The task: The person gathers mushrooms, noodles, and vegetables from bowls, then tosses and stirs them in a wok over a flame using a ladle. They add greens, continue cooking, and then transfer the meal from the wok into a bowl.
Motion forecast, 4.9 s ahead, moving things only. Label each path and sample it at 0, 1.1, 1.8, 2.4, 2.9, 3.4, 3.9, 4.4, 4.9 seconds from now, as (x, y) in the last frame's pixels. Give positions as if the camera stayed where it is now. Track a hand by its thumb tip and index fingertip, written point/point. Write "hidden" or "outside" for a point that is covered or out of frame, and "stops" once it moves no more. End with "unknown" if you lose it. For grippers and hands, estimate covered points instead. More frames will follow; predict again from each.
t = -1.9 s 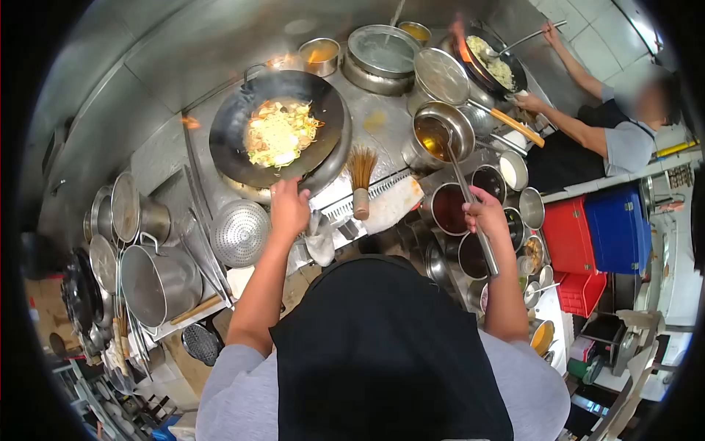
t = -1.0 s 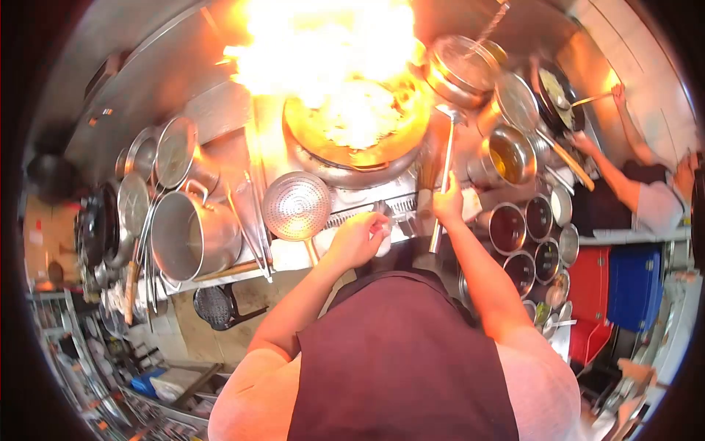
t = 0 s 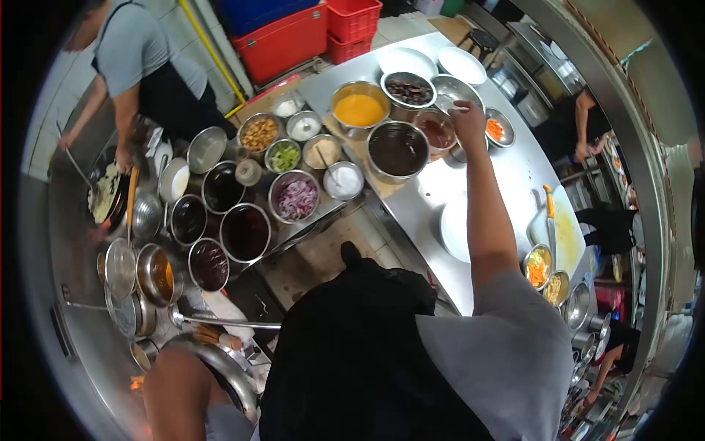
steel bowl of dark mushrooms: (408, 89) (441, 30) (412, 89) stops
empty steel bowl: hidden hidden (511, 299) (511, 299) (496, 300) (584, 363) (577, 376) stops
white shallow serving bowl: (459, 229) (459, 229) (459, 229) (459, 229) (459, 229) (459, 229) (459, 229) (475, 231) (472, 250)
left hand: outside (403, 160)/(402, 162) (396, 241)/(397, 240) (427, 338)/(427, 336) (473, 320)/(470, 316) (541, 372)/(538, 369) (534, 369)/(531, 364) (479, 280)/(478, 260) (461, 286)/(459, 283)
right hand: (447, 112)/(454, 106) (461, 47)/(457, 50) (422, 239)/(433, 224) (496, 343)/(510, 336) (500, 325)/(499, 322) (575, 386)/(575, 385) (574, 373)/(577, 367) (536, 357)/(541, 351) (501, 351)/(504, 341)

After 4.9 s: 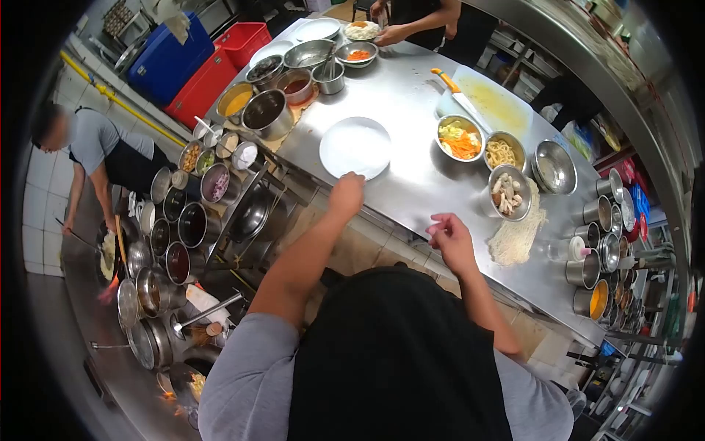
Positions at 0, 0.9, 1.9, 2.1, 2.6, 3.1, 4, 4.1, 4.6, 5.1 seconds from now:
black wok: (193, 386) (193, 386) (193, 386) (193, 386) (193, 386) (211, 401) (209, 394) (210, 393) (217, 399) (209, 397)
white shallow serving bowl: (355, 149) (372, 147) (359, 152) stops
left hand: (361, 186)/(360, 185) (106, 89)/(105, 94) (253, 255)/(251, 249) (247, 249)/(243, 242) (219, 332)/(216, 331) (213, 384)/(210, 393) (200, 385)/(209, 386) (206, 383)/(214, 383) (210, 397)/(216, 397) (204, 333)/(196, 334)
right hand: (433, 231)/(433, 219) (397, 133)/(401, 135) (247, 171)/(245, 143) (153, 109)/(152, 81) (200, 253)/(196, 254) (224, 307)/(221, 304) (193, 327)/(192, 328) (200, 332)/(199, 333) (203, 335)/(203, 336) (194, 291)/(187, 288)

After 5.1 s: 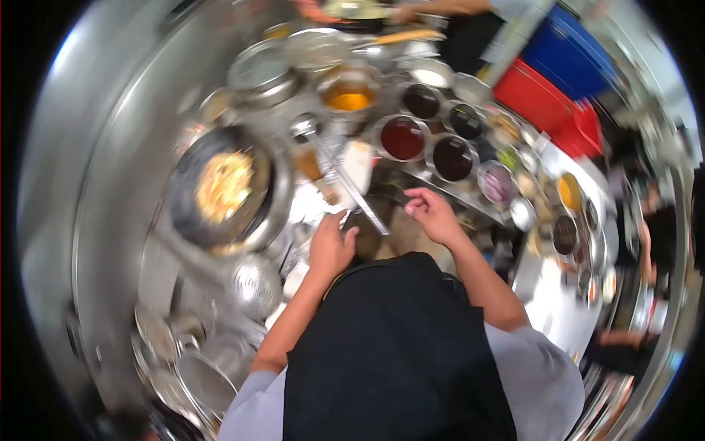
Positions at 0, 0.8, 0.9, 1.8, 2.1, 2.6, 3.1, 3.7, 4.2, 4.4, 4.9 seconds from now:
long steel ladle: (339, 174) (339, 174) (339, 174) (339, 174) (339, 174) (339, 174) (339, 174) (330, 162) (301, 137) (277, 160) (267, 166)
handful of greens: hidden hidden hidden (591, 317) (598, 327) (552, 186) (237, 139) (222, 189) (222, 189) (222, 189) hidden
left hand: (354, 230)/(345, 212) (542, 283)/(550, 275) (550, 291)/(557, 283) (541, 294)/(544, 289) (543, 300)/(545, 295) (473, 247)/(473, 239) (315, 273)/(314, 266) (300, 259)/(297, 255) (273, 223)/(248, 216) (273, 229)/(249, 216) (277, 229)/(249, 216)
right hand: (408, 211)/(406, 194) (594, 307)/(603, 304) (609, 310)/(615, 308) (598, 317)/(601, 314) (610, 323)/(612, 323) (566, 193)/(570, 189) (228, 137)/(224, 133) (342, 187)/(354, 175) (347, 191)/(346, 184) (305, 172)/(285, 154) (289, 180)/(268, 164)

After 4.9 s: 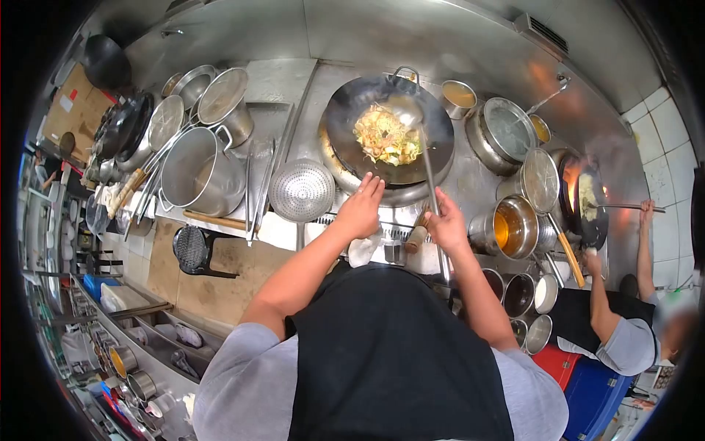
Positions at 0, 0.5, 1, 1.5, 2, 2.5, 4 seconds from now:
black wok: (389, 130) (390, 130) (390, 131) (390, 143) (388, 153) (385, 153) (391, 132)
long steel ladle: (430, 182) (408, 162) (449, 218) (414, 201) (434, 236) (418, 192) (440, 168)
left hand: (375, 212)/(379, 180) (373, 212)/(380, 181) (384, 187)/(377, 188) (396, 202)/(387, 206) (394, 204)/(383, 208) (384, 227)/(375, 231) (356, 246)/(357, 235)
right hand: (426, 214)/(434, 187) (444, 207)/(438, 184) (458, 282)/(466, 249) (432, 245)/(428, 214) (462, 307)/(460, 270) (431, 255)/(435, 223) (442, 210)/(448, 190)

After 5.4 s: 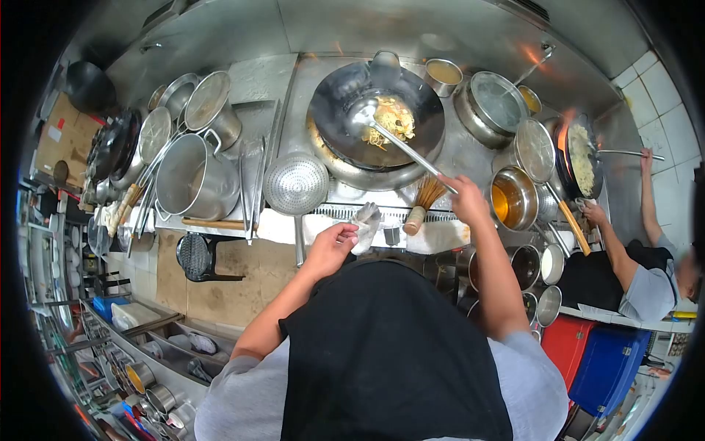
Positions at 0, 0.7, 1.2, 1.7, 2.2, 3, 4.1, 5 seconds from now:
long steel ladle: (408, 151) (422, 185) (458, 168) (409, 167) (412, 163) (420, 177) (509, 141) (520, 150)
left hand: (355, 239)/(356, 229) (371, 231)/(374, 222) (372, 177)/(370, 160) (377, 171)/(367, 176) (379, 167)/(372, 172) (378, 191)/(377, 166) (380, 219)/(382, 201) (442, 220)/(437, 218)
right hand: (451, 198)/(441, 175) (458, 258)/(456, 232) (505, 229)/(497, 201) (431, 224)/(435, 201) (428, 220)/(432, 198) (434, 219)/(434, 201) (503, 151)/(517, 139) (513, 165)/(520, 156)

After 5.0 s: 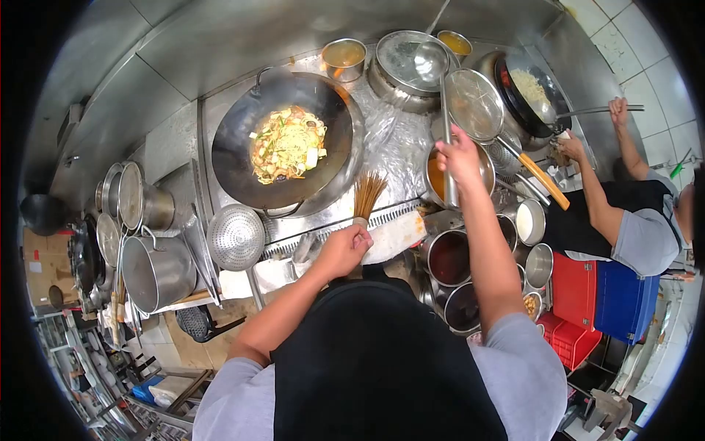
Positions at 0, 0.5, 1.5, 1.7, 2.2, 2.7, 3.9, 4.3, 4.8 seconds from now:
black wok: (282, 141) (282, 141) (282, 141) (282, 141) (282, 141) (282, 141) (282, 141) (282, 141) (278, 175)
long steel ladle: (445, 121) (441, 122) (412, 194) (399, 206) (396, 212) (381, 197) (306, 192) (363, 217) (339, 286)
white folded cloth: (303, 258) (303, 258) (303, 258) (303, 258) (303, 258) (309, 259) (259, 261) (270, 222) (290, 249)
left hand: (370, 243)/(365, 241) (354, 227)/(355, 229) (328, 212)/(324, 210) (305, 235)/(299, 233) (272, 248)/(267, 238) (318, 281)/(293, 243) (235, 254)/(261, 245) (254, 206)/(273, 207) (284, 237)/(293, 236)
right hand: (439, 145)/(448, 127) (453, 131)/(447, 124) (413, 244)/(421, 216) (400, 253)/(408, 224) (385, 259)/(403, 238) (388, 257)/(388, 242) (364, 228)/(346, 202) (392, 288)/(392, 253) (403, 346)/(380, 308)

